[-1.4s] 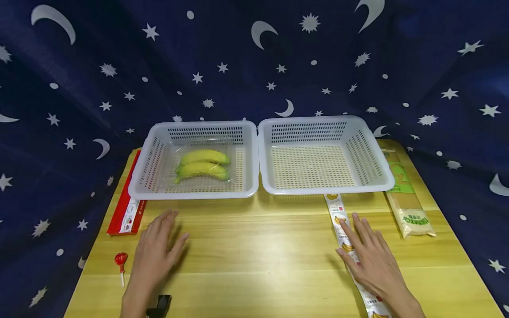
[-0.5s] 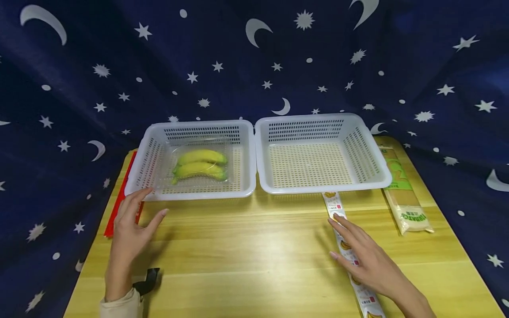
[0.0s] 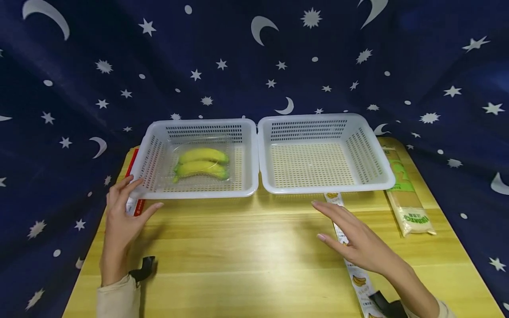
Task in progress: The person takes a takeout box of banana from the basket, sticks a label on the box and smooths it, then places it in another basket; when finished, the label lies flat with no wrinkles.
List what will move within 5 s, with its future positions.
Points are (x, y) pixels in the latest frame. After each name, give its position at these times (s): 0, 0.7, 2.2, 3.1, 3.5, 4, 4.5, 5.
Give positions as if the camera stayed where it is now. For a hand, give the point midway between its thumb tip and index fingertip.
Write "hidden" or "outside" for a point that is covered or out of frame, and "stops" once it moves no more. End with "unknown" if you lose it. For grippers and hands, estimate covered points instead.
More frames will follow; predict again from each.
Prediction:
left hand: (154, 194) (152, 184) (148, 181) stops
right hand: (324, 222) (285, 180) (230, 137) (219, 139) (219, 143) (219, 144) stops

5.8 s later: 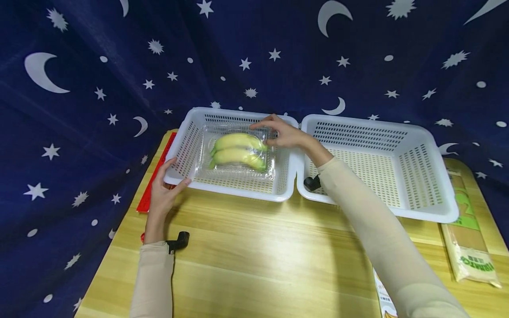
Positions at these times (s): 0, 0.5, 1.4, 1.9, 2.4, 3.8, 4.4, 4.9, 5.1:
clear plastic box of bananas: (238, 150) (238, 149) (239, 149) (239, 149) (238, 149) (260, 167) (278, 209) (287, 241) (288, 245)
right hand: (262, 135) (265, 132) (268, 127) (268, 126) (268, 126) (309, 144) (333, 188) (340, 218) (339, 224)

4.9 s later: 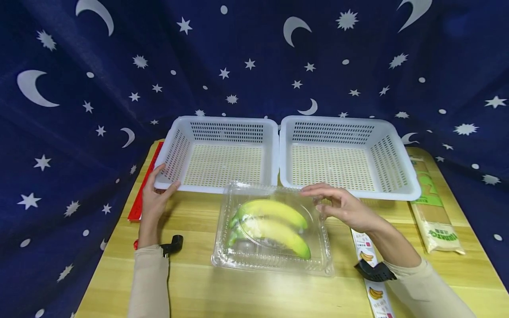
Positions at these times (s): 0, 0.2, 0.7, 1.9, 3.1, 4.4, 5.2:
clear plastic box of bananas: (271, 227) (272, 231) (272, 238) (271, 245) (269, 243) (273, 240) (273, 240)
left hand: (173, 174) (173, 174) (173, 174) (173, 174) (174, 174) (214, 182) (248, 211)
right hand: (316, 203) (316, 209) (311, 215) (309, 224) (307, 222) (329, 219) (366, 218)

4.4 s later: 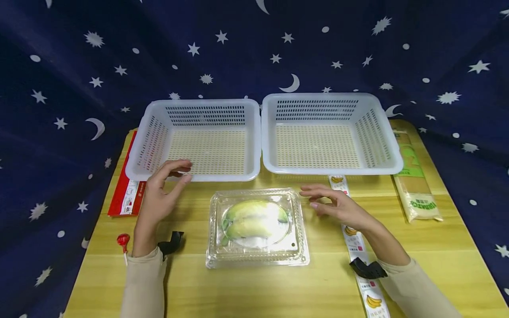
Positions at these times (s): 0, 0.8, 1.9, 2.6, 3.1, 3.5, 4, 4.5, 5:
strip of banana labels: (355, 243) (355, 243) (355, 243) (358, 245) (350, 243) (348, 239) (343, 225) (325, 201) (313, 194)
left hand: (192, 172) (231, 199) (235, 201) (235, 201) (236, 202) (236, 202) (242, 205) (267, 216) (300, 199)
right hand: (314, 201) (351, 198) (349, 202) (350, 202) (351, 202) (352, 201) (349, 189) (328, 176) (317, 176)

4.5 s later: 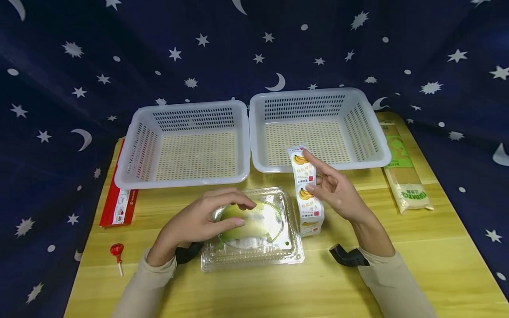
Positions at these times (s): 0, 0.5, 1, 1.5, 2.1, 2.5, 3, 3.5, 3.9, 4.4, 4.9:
strip of banana labels: (309, 199) (296, 192) (297, 196) (300, 192) (300, 189) (297, 184) (296, 199) (334, 221) (330, 231) (355, 230) (355, 230)
single banana sticker label: hidden (294, 191) (294, 193) (295, 189) (295, 187) (291, 186) (280, 194) (258, 222) (248, 227) (249, 228) (256, 221)
left hand: (254, 217) (285, 198) (291, 195) (293, 192) (291, 190) (284, 197) (260, 207) (240, 225) (235, 228) stops
right hand: (314, 173) (302, 174) (301, 176) (303, 175) (302, 171) (304, 176) (326, 194) (344, 214) (336, 223) (341, 205) (338, 205)

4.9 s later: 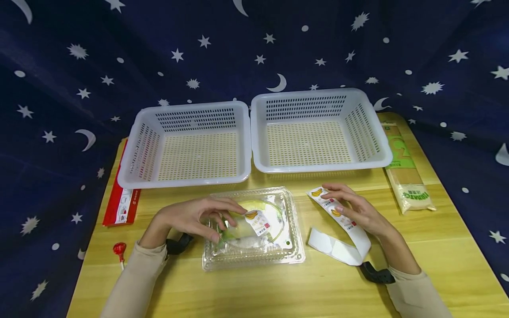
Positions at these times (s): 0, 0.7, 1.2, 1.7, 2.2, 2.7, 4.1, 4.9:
left hand: (238, 228) (243, 222) (240, 222) (237, 216) (236, 219) (197, 215) (218, 217) (222, 222)
right hand: (338, 205) (287, 231) (281, 237) (279, 239) (283, 234) (316, 201) (369, 167) (369, 165)

